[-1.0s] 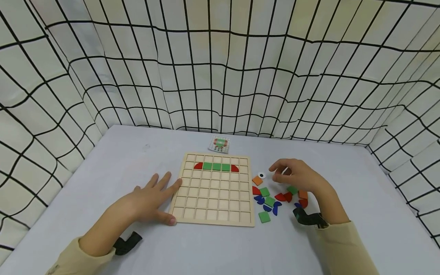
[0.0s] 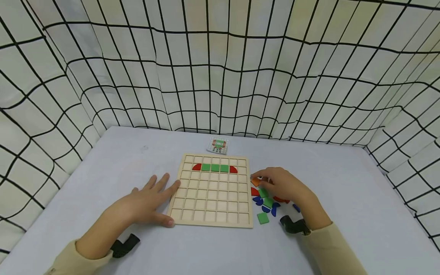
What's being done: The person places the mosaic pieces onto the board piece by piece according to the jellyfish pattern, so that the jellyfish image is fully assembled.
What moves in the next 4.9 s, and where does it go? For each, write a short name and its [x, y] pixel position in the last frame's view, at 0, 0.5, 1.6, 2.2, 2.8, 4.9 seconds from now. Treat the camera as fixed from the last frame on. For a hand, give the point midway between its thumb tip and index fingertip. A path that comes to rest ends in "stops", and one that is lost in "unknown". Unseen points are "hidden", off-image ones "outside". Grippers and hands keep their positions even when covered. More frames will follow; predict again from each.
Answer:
orange square tile: [255, 182] [256, 183] [257, 181] [252, 165] [239, 174] [233, 177]
right hand: [246, 181] [246, 184] [246, 179] [245, 162] [230, 173] [246, 189]

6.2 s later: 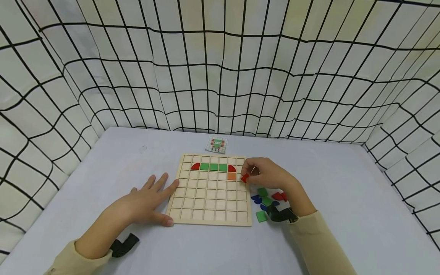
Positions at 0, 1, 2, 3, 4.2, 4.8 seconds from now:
red quarter-circle tile: [245, 178] [231, 185] stops
green square tile: [262, 192] [262, 192] [262, 192] [262, 192] [259, 185] [244, 178]
right hand: [236, 179] [224, 184] [239, 179] [253, 189] [250, 185] [236, 177]

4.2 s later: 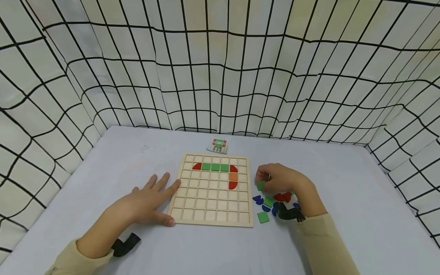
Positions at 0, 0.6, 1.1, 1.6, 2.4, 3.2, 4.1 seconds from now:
green square tile: [261, 186] [246, 179] [233, 180] [233, 182] [229, 183] [223, 184] [223, 185]
right hand: [252, 185] [238, 177] [226, 179] [227, 182] [223, 182] [222, 188] [258, 193]

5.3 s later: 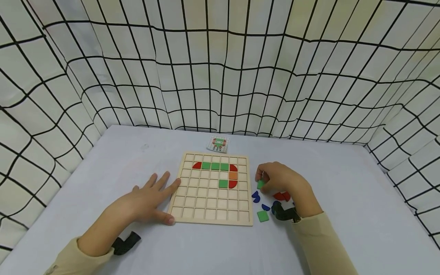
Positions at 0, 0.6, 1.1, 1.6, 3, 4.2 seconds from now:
green square tile: [261, 184] [253, 180] [236, 178] [220, 180] [213, 183] [213, 183]
green square tile: [263, 216] [263, 216] [263, 216] [263, 216] [263, 216] [262, 198]
right hand: [252, 185] [243, 178] [231, 178] [218, 178] [217, 181] [253, 193]

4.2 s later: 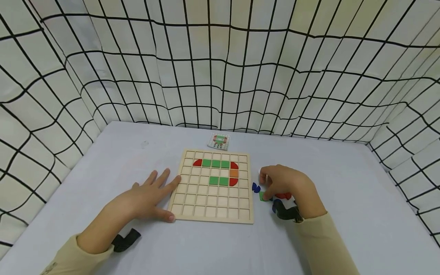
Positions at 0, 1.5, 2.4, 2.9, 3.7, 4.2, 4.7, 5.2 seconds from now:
green square tile: [263, 196] [244, 182] [209, 179] [206, 180] stops
right hand: [254, 192] [237, 179] [200, 178] [198, 178] [197, 180] [197, 183] [207, 181] [255, 179]

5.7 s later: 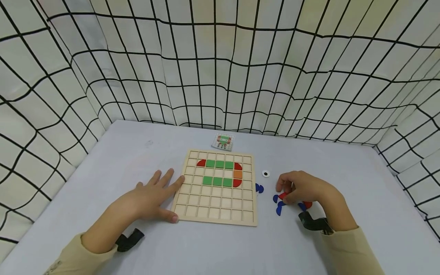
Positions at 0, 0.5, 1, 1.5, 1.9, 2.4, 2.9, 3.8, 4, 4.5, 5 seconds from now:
red quarter-circle tile: [283, 196] [282, 195] [270, 188] [242, 180] [221, 181] [202, 181] [199, 179] stops
right hand: [272, 196] [273, 196] [257, 187] [234, 179] [213, 180] [193, 180] [189, 180] [198, 179] [199, 179] [227, 172] [259, 173]

